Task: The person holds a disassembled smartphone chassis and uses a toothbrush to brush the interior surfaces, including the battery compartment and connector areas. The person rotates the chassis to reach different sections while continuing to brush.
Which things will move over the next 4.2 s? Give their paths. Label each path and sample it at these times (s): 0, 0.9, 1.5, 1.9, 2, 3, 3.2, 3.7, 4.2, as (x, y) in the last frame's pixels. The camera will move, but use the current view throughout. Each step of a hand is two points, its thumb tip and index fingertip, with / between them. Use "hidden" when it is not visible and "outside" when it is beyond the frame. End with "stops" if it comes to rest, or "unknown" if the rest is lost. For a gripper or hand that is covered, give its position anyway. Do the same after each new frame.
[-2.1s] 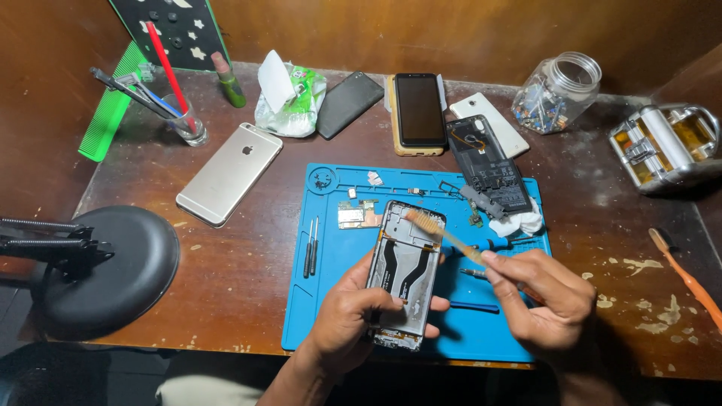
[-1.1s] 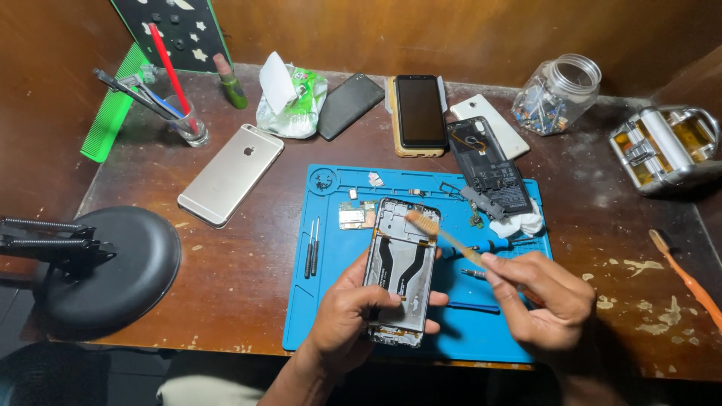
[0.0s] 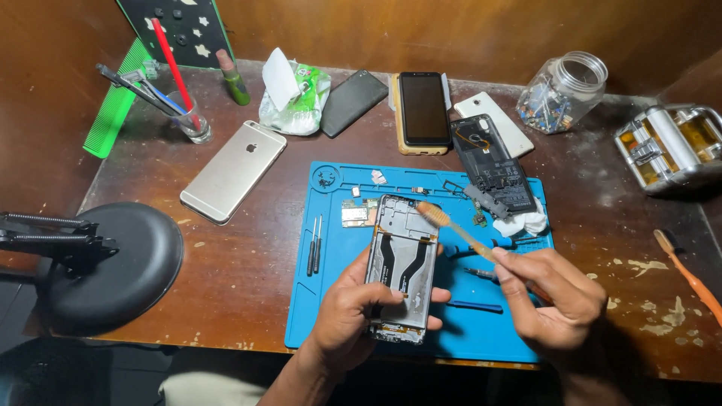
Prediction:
disassembled smartphone chassis: (403, 268) (398, 266) (398, 265) (401, 267) (401, 267) (411, 272) (412, 277) (418, 279) (418, 275)
translucent amber toothbrush: (481, 249) (479, 254) (472, 263) (480, 251) (469, 263) (484, 251) (468, 263) (453, 265) (427, 286)
left hand: (401, 300)/(415, 237) (399, 296)/(409, 236) (399, 295)/(406, 234) (402, 297)/(412, 241) (402, 296)/(410, 240) (415, 291)/(409, 237) (417, 288)/(404, 235) (431, 302)/(420, 235) (428, 300)/(419, 238)
right hand: (500, 269)/(499, 252) (498, 275)/(493, 257) (490, 282)/(487, 264) (497, 273)/(496, 257) (487, 284)/(485, 266) (499, 271)/(500, 255) (482, 282)/(481, 267) (469, 288)/(467, 274) (445, 310)/(440, 292)

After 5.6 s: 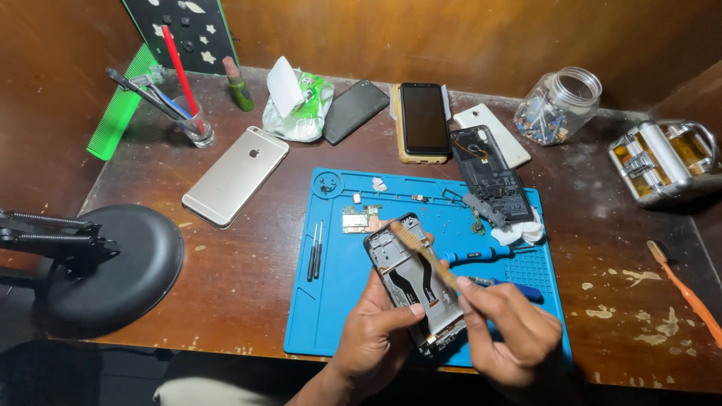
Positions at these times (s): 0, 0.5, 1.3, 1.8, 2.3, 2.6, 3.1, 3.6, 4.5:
disassembled smartphone chassis: (416, 282) (417, 283) (416, 281) (416, 284) (414, 285) (411, 281) (408, 279) (404, 278) (402, 285)
translucent amber toothbrush: (447, 274) (449, 273) (426, 295) (458, 269) (444, 279) (462, 268) (457, 271) (455, 273) (483, 267)
left hand: (425, 308)/(414, 244) (428, 307)/(421, 242) (427, 307)/(420, 240) (426, 308)/(418, 249) (426, 308)/(418, 241) (422, 306)/(413, 247) (416, 303)/(403, 245) (414, 302)/(400, 242) (404, 288)/(398, 238)
right hand: (464, 300)/(460, 284) (465, 297)/(461, 281) (442, 320)/(437, 299) (471, 292)/(469, 278) (457, 304)/(455, 288) (475, 290)/(473, 276) (468, 293)/(467, 277) (469, 296)/(465, 280) (500, 291)/(494, 273)

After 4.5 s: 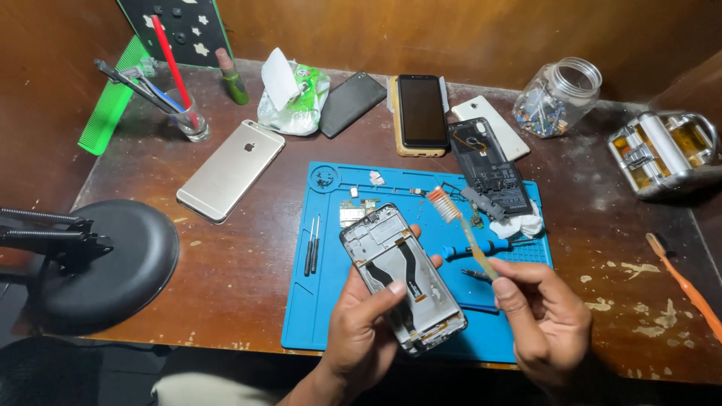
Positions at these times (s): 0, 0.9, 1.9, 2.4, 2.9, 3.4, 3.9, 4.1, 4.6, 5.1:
disassembled smartphone chassis: (402, 277) (378, 278) (373, 278) (372, 280) (384, 289) (389, 293) (380, 285) (381, 288) (374, 283) (390, 298)
translucent amber toothbrush: (483, 259) (446, 283) (446, 288) (446, 286) (451, 276) (466, 266) (466, 284) (470, 267) (478, 273) (484, 264)
left hand: (404, 281)/(398, 230) (377, 261)/(369, 233) (372, 261)/(364, 230) (371, 263)/(369, 224) (384, 272)/(384, 239) (392, 277)/(391, 236) (380, 269)/(379, 231) (384, 272)/(384, 232) (376, 268)/(374, 229) (397, 281)/(397, 241)
right hand: (500, 284)/(494, 265) (458, 304)/(453, 290) (457, 311)/(455, 297) (460, 308)/(459, 289) (463, 295)/(460, 277) (479, 287)/(477, 269) (484, 304)/(477, 284) (485, 288)/(480, 272) (496, 295)/(490, 272) (500, 284)/(497, 265)

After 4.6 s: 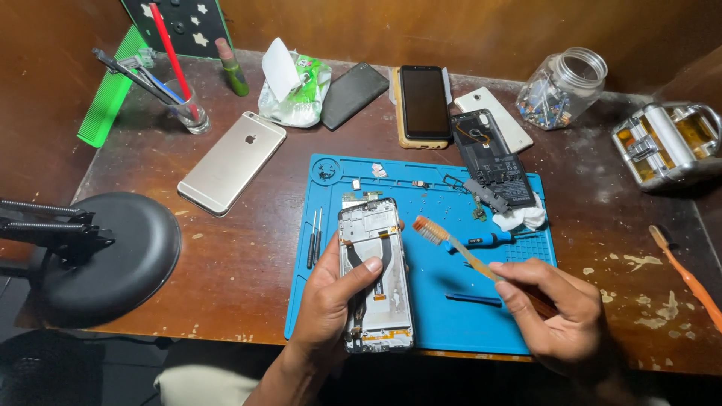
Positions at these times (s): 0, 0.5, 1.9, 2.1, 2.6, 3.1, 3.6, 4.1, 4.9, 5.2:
disassembled smartphone chassis: (376, 276) (392, 292) (384, 291) (384, 289) (386, 291) (394, 300) (390, 296) (390, 291) (398, 298) (398, 294)
translucent amber toothbrush: (481, 266) (487, 257) (476, 281) (493, 256) (476, 276) (486, 253) (491, 257) (478, 285) (492, 243) (480, 261)
left hand: (378, 262)/(376, 222) (399, 275)/(399, 234) (391, 272)/(401, 231) (391, 273)/(403, 232) (392, 274)/(399, 234) (402, 283)/(404, 236) (399, 278)/(401, 235) (398, 275)/(395, 231) (406, 283)/(405, 239) (404, 280)/(397, 233)
right hand: (499, 289)/(493, 265) (503, 277)/(500, 259) (493, 296)/(486, 279) (510, 277)/(507, 256) (497, 296)/(490, 278) (501, 274)/(500, 256) (511, 275)/(509, 260) (498, 296)/(491, 284) (509, 262)/(504, 250) (500, 273)/(497, 265)

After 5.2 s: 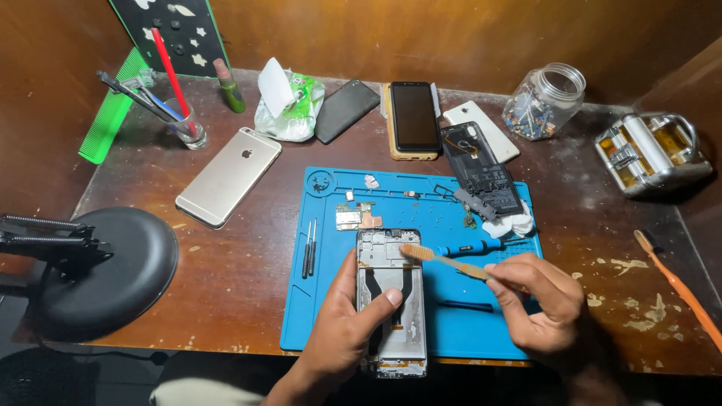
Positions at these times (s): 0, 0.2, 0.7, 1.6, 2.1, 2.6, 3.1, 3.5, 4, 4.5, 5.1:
translucent amber toothbrush: (470, 270) (489, 257) (477, 261) (465, 276) (492, 252) (484, 264) (471, 277) (446, 284) (454, 278) (467, 258) (468, 258)
left hand: (396, 290)/(389, 244) (398, 290)/(387, 243) (400, 291)/(394, 249) (402, 291)/(396, 249) (402, 290)/(394, 250) (400, 289)/(394, 252) (400, 289)/(394, 249) (406, 292)/(404, 254) stops
right hand: (490, 281)/(486, 273) (507, 273)/(508, 262) (494, 275)/(492, 265) (483, 289)/(479, 278) (512, 268)/(510, 260) (509, 279)/(502, 270) (492, 293)/(488, 282) (464, 298)/(464, 288) (473, 295)/(472, 283) (481, 277)/(483, 266) (485, 277)/(484, 264)

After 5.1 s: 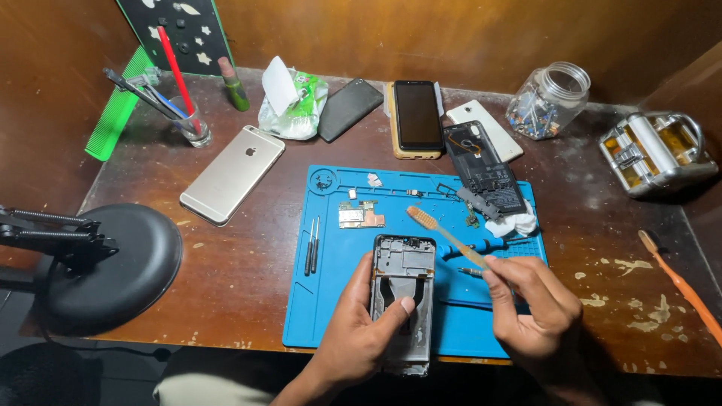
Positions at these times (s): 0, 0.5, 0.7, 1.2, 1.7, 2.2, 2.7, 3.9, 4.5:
disassembled smartphone chassis: (402, 303) (401, 304) (402, 304) (402, 303) (394, 297) (388, 292) (385, 291) (376, 286) (370, 281)
translucent amber toothbrush: (470, 255) (449, 278) (461, 269) (457, 263) (454, 269) (474, 255) (459, 272) (457, 275) (459, 280)
left hand: (411, 294)/(407, 250) (410, 292)/(409, 250) (410, 293)/(409, 251) (411, 293)/(409, 254) (401, 285)/(394, 250) (394, 281)/(384, 241) (390, 279)/(381, 240) (378, 275)/(371, 234) (372, 270)/(363, 230)
right hand: (487, 274)/(486, 262) (466, 292)/(462, 279) (477, 285)/(476, 272) (471, 279)/(473, 271) (469, 287)/(470, 277) (489, 273)/(487, 260) (473, 289)/(472, 273) (473, 291)/(469, 276) (477, 295)/(473, 282)

